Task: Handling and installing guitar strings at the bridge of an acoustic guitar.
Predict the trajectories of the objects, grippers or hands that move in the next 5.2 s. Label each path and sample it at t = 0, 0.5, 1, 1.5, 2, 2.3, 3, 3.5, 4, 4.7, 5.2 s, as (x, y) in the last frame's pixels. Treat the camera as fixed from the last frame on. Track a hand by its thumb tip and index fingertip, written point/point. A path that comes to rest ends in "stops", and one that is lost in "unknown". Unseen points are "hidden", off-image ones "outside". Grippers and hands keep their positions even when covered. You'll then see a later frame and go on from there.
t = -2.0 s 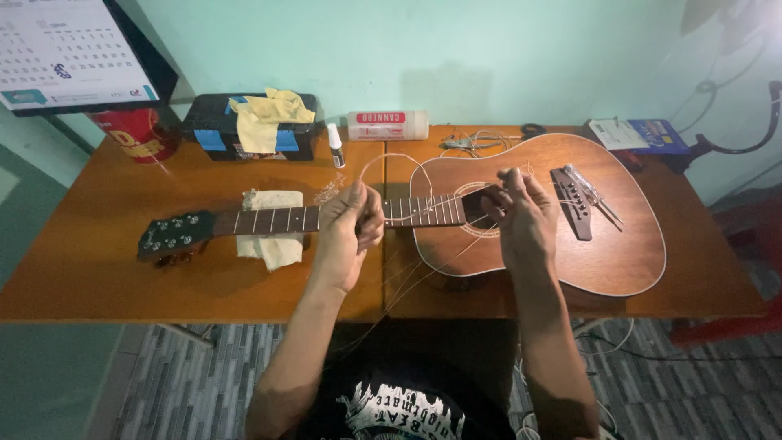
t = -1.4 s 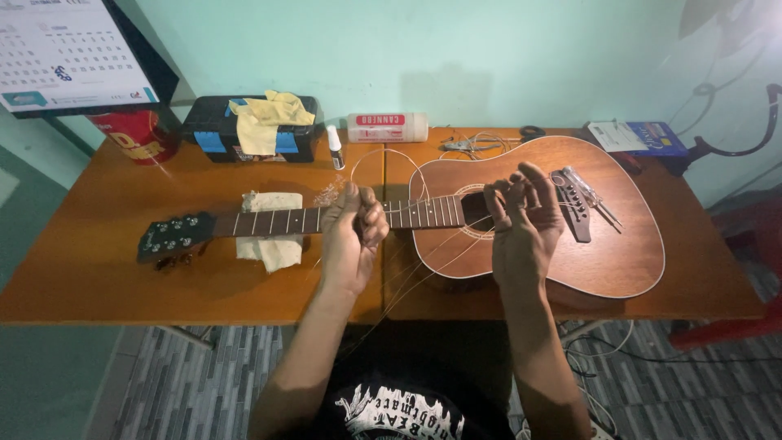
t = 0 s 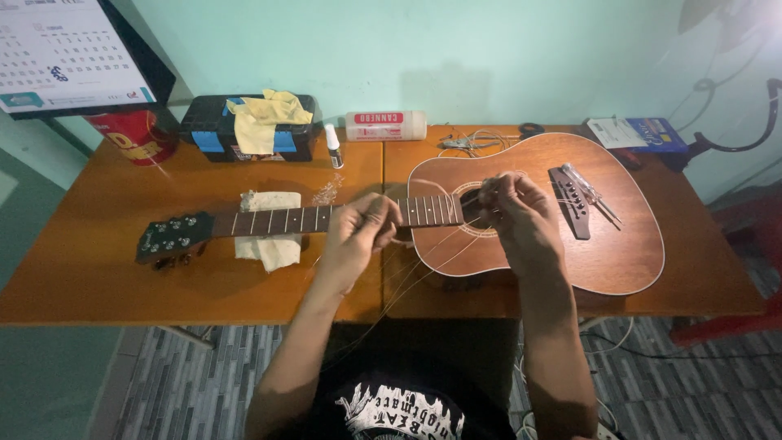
bronze guitar string: (425, 213) (428, 208) (434, 230) (442, 230) (439, 238) (438, 235) (439, 241) (434, 241) (431, 242) (356, 166) (372, 171)
left hand: (383, 199)/(401, 225) (387, 197)/(406, 221) (413, 196)/(418, 230) (425, 215)/(431, 211) (420, 221)/(428, 221) (416, 218)/(423, 221) (421, 216)/(430, 220) (419, 217)/(428, 221) (423, 223)/(430, 224) (337, 158)/(339, 161) (363, 170)/(355, 171)
right hand: (506, 176)/(494, 187) (521, 181)/(508, 181) (453, 210)/(433, 215) (464, 241)/(453, 234) (457, 220)/(451, 198) (451, 221)/(439, 222) (445, 225)/(439, 225) (452, 224)/(462, 193) (436, 241)/(435, 221) (482, 228)/(474, 222) (493, 258)/(484, 254)

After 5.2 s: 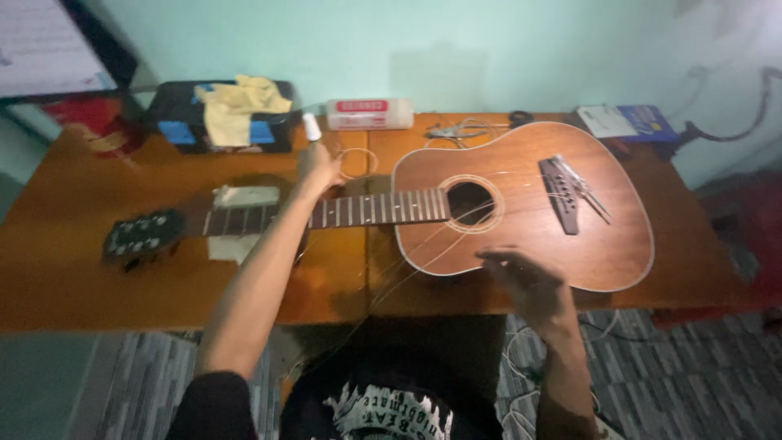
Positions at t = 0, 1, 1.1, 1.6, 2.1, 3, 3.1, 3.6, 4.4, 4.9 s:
bronze guitar string: hidden (457, 214) (456, 216) (496, 201) (472, 196) stops
pair of clear-handled screwdrivers: (580, 188) (580, 188) (580, 188) (580, 188) (578, 181) (633, 168) (634, 172) (616, 173) (560, 186) (527, 191)
left hand: (346, 162)/(337, 162) (560, 189)/(560, 196) (558, 191)/(558, 199) (511, 201)/(499, 203) (475, 201)/(467, 200) (472, 198)/(459, 200) stops
right hand: (482, 258)/(472, 254) (574, 230)/(569, 228) (570, 230)/(564, 228) (579, 225)/(579, 219) (593, 193)/(588, 182) (606, 169)/(630, 155) (618, 169)/(631, 159) (603, 168)/(614, 166) (558, 192)/(559, 178) (533, 203)/(532, 180)

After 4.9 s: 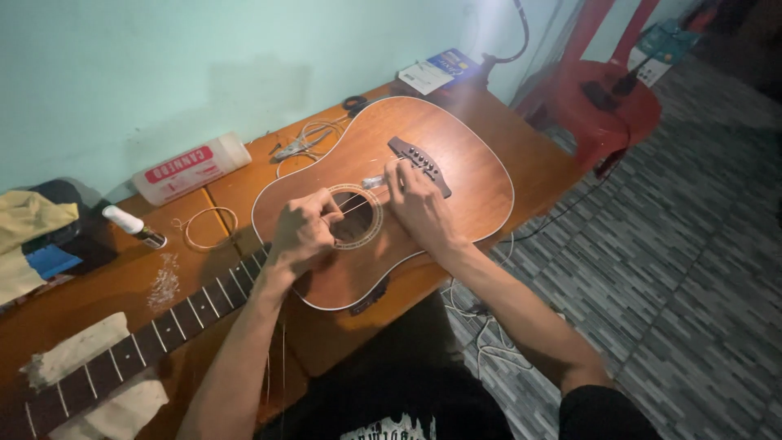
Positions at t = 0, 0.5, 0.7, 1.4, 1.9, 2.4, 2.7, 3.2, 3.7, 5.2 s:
bronze guitar string: (341, 215) (343, 214) (342, 211) (335, 210) (334, 210) (332, 212) (325, 204) (329, 206) (334, 205) (344, 194)
pair of clear-handled screwdrivers: (391, 180) (384, 189) (380, 184) (440, 155) (430, 156) (305, 110) (265, 120) (275, 123) (408, 120) (437, 153)
left hand: (345, 212)/(335, 220) (348, 212)/(338, 221) (345, 210)/(339, 218) (339, 208)/(334, 217) (337, 210)/(333, 216) (330, 210)/(327, 214) (325, 213)/(322, 216) (328, 212)/(324, 215) (333, 207)/(331, 214) (349, 191)/(347, 201)
right hand: (401, 188)/(389, 169) (389, 200)/(386, 189) (388, 188)/(380, 175) (431, 167)/(437, 163) (439, 159)/(424, 146) (307, 133)/(306, 122) (272, 139)/(269, 127) (269, 140)/(270, 121) (409, 123)/(411, 115) (429, 139)/(425, 141)

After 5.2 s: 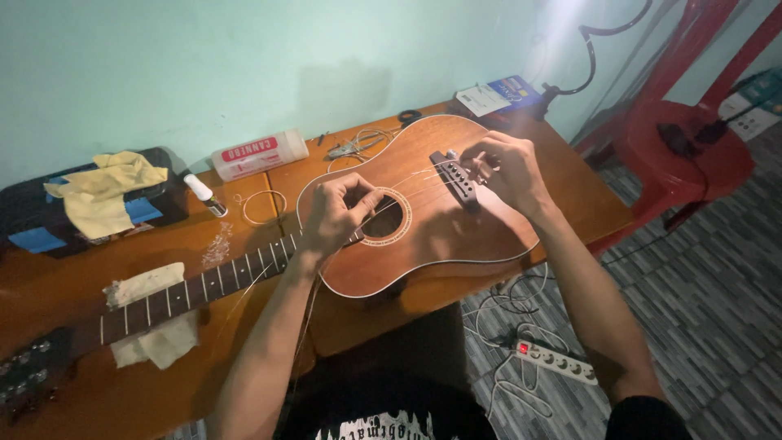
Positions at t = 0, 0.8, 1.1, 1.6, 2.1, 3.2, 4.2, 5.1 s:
bronze guitar string: (379, 194) (359, 222) (355, 241) (352, 242) (354, 234) (313, 284) (142, 289) (251, 284)
left hand: (384, 192)/(381, 202) (372, 207)/(380, 220) (352, 204)/(365, 221) (346, 197)/(357, 212) (354, 217)/(365, 221) (319, 188)/(337, 203) outside (163, 221)/(195, 219)
right hand: (469, 157)/(465, 159) (370, 220)/(381, 228) (362, 199)/(375, 202) (363, 223)/(353, 162) (381, 233)/(368, 246) (376, 224)/(343, 169) (410, 329)/(376, 326) (296, 331)/(269, 268)

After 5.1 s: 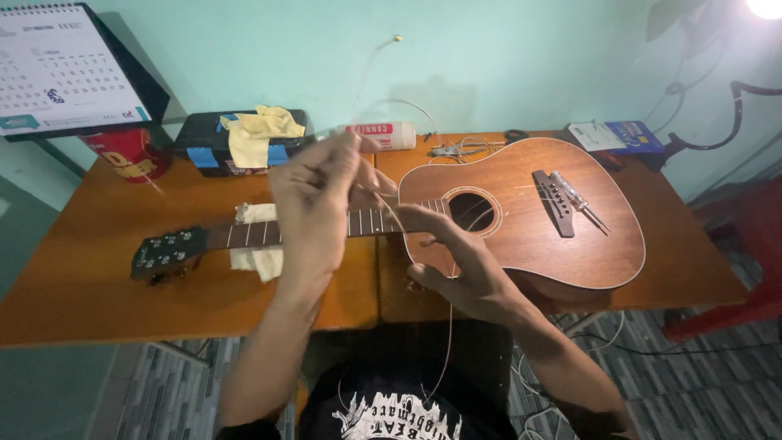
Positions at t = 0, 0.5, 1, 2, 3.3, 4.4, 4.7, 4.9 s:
bronze guitar string: (391, 214) (300, 221) (308, 223) (322, 226) (373, 186) (432, 262) (431, 241) (422, 239)
left hand: (353, 143)/(374, 148) (44, 101)/(56, 77) unknown
right hand: (409, 266)/(402, 210) (432, 294)/(421, 298) (450, 282)/(406, 255) (385, 280)/(374, 245) (517, 191)/(511, 179) (464, 234)/(459, 228) (483, 211)/(474, 214) (524, 196)/(513, 205)

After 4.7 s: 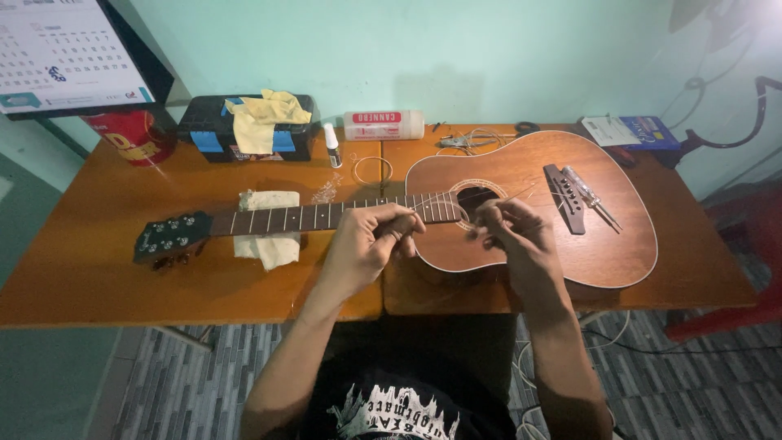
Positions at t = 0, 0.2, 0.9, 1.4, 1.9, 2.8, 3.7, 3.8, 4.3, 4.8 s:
bronze guitar string: (437, 235) (428, 232) (399, 203) (443, 262) (427, 238) (438, 258) (438, 256) (433, 243) (390, 193) (429, 223)
left hand: (409, 220)/(420, 230) (396, 205)/(409, 214) (377, 191)/(391, 199) (422, 230)/(432, 245) (392, 207)/(405, 217) (417, 221)/(426, 228) (410, 209)/(422, 220) (402, 208)/(414, 217) (358, 180)/(372, 183) (416, 210)/(419, 207)
right hand: (492, 205)/(482, 208) (534, 191)/(523, 200) (495, 246)/(488, 235) (462, 243)/(449, 229) (546, 194)/(534, 193) (449, 250)/(441, 219) (491, 219)/(481, 217) (508, 205)/(496, 205) (544, 209)/(549, 189) (464, 234)/(461, 214)

